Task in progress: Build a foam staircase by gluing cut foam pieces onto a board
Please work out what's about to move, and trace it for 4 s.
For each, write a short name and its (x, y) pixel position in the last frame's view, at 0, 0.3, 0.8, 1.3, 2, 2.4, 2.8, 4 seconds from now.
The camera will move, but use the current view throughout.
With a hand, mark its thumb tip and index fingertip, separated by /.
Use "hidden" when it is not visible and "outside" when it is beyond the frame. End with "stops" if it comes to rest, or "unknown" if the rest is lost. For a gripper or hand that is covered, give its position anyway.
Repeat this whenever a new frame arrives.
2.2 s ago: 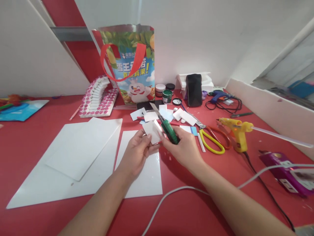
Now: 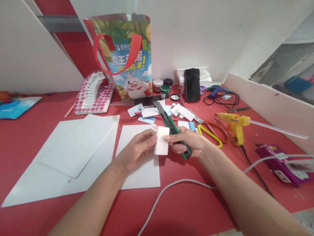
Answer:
green utility knife: (174, 131) (173, 131) (173, 130) (161, 129) (156, 133) (153, 138) (192, 108) (182, 118)
rectangular foam piece with blue end on one side: (161, 140) (162, 140) (159, 135) (157, 138) (157, 139) (157, 132) (158, 142) (158, 133)
rectangular white foam piece: (162, 141) (161, 141) (160, 137) (157, 139) (157, 140) (158, 133) (158, 143) (159, 133)
left hand: (159, 136)/(159, 139) (161, 139)/(162, 140) (157, 133)/(162, 135) (159, 133)/(154, 135) (158, 135)/(156, 133) (155, 137)/(152, 133) (155, 143)/(159, 136) (158, 139)/(157, 127)
right hand: (164, 138)/(175, 141) (164, 134)/(175, 141) (161, 132)/(170, 137) (156, 149)/(161, 107) (159, 147)/(155, 111) (158, 146)/(154, 111) (170, 128)/(176, 103) (172, 123)/(184, 129)

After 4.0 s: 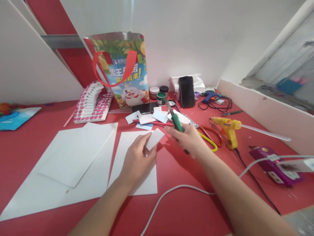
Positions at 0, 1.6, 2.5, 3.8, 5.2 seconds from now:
green utility knife: (177, 125) hidden (193, 127) (178, 131) (186, 127)
rectangular foam piece with blue end on one side: (155, 139) (159, 143) (167, 142) (155, 136) (148, 132)
rectangular white foam piece: (156, 140) (159, 144) (171, 151) stops
wider white foam piece with blue strip: (181, 132) (181, 132) (178, 124) (165, 142) (170, 132)
left hand: (155, 145)/(154, 133) (159, 148)/(156, 133) (164, 149)/(162, 134) (157, 140)/(150, 132) (151, 136)/(146, 133)

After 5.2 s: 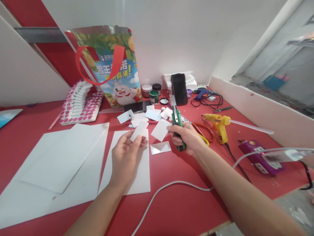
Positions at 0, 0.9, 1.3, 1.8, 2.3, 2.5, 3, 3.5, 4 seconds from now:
green utility knife: (177, 124) (208, 128) (203, 93) (200, 105) (184, 146) (188, 143) (196, 136) (204, 154) (198, 155)
rectangular foam piece with blue end on one side: (139, 131) (163, 147) (162, 148) (162, 147) (161, 146) (157, 141) stops
wider white foam piece with blue strip: (161, 130) (196, 142) (193, 104) (189, 110) stops
left hand: (141, 135)/(138, 131) (159, 152)/(161, 142) (158, 153)/(160, 145) (157, 152)/(159, 142) (157, 151)/(157, 143) (155, 148)/(153, 141) (155, 147)/(151, 141) (155, 148)/(152, 142) (155, 149)/(153, 143)
right hand: (168, 128)/(176, 132) (201, 137)/(208, 142) (199, 102)/(197, 104) (195, 114)/(196, 117) (189, 153)/(190, 148) (192, 149)/(195, 147) (200, 142)/(200, 144) (194, 140)/(196, 149) (199, 160)/(190, 147)

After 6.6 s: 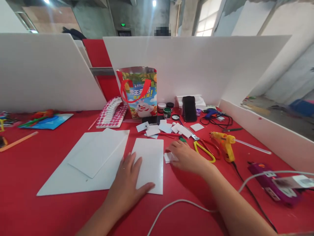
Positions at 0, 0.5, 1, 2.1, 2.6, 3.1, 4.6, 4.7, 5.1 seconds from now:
rectangular foam piece with blue end on one side: (170, 157) (172, 145) (151, 154) (139, 172) (137, 171) (138, 171) stops
glossy white foam base board: (147, 164) (153, 163) stops
left hand: (150, 180)/(142, 159) (152, 166)/(146, 150) (144, 156)/(148, 148) (126, 166)/(129, 168) (131, 166)/(129, 169) (131, 166)/(129, 170) (135, 169)/(127, 177) (134, 168)/(126, 177) (134, 168)/(124, 175)
right hand: (174, 160)/(169, 154) (171, 149)/(170, 144) (153, 157)/(152, 155) (144, 176)/(145, 172) (143, 176)/(144, 171) (146, 175)/(142, 169) (147, 175)/(146, 172) stops

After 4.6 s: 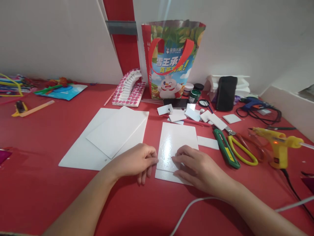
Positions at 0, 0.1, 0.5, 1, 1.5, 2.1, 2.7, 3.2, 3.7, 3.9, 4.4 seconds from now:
yellow hot glue gun: (278, 144) (278, 144) (278, 144) (278, 144) (278, 144) (278, 144) (278, 144) (278, 143) (313, 138) outside (250, 127)
rectangular foam piece with blue end on one side: (168, 165) (168, 164) (167, 164) (167, 164) (167, 164) (172, 166) (173, 167) (174, 168) (174, 169) (173, 167) (166, 127)
left hand: (162, 160)/(153, 167) (161, 159)/(152, 167) (159, 158)/(149, 164) (160, 159)/(150, 165) (163, 151)/(160, 156) (168, 168)/(169, 168) (169, 169)/(166, 168) (169, 170)/(167, 170) (170, 170)/(172, 168) (172, 174)/(174, 166) (167, 122)/(173, 125)
right hand: (176, 170)/(173, 165) (176, 170)/(173, 165) (175, 170)/(173, 164) (175, 171)/(174, 165) (175, 170)/(174, 165) (188, 156)/(180, 154) (279, 169)/(279, 178) (267, 149)/(270, 155) (289, 141)/(286, 140) (301, 123)/(303, 117) (238, 127)/(219, 138)

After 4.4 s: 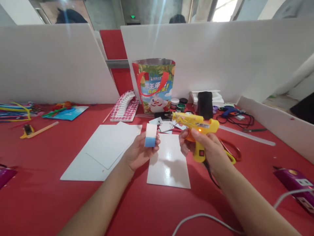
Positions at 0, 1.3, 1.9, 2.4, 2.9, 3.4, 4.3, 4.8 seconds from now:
yellow hot glue gun: (197, 128) (191, 138) (194, 133) (191, 136) (191, 136) (207, 128) (195, 136) (189, 140)
rectangular foam piece with blue end on one side: (151, 135) (160, 142) (156, 142) (162, 145) (161, 145) (164, 149) (160, 143) (158, 140)
left hand: (151, 131)/(157, 133) (157, 140)/(162, 143) (156, 139)/(163, 137) (164, 144)/(169, 139) (162, 142)/(167, 140) (166, 146)/(172, 144) (159, 139)/(166, 141) (158, 138)/(162, 141)
right hand: (191, 129)/(184, 138) (183, 139)/(182, 151) (191, 132)/(189, 141) (188, 134)/(185, 144) (191, 134)/(189, 142) (193, 134)/(198, 134) unknown

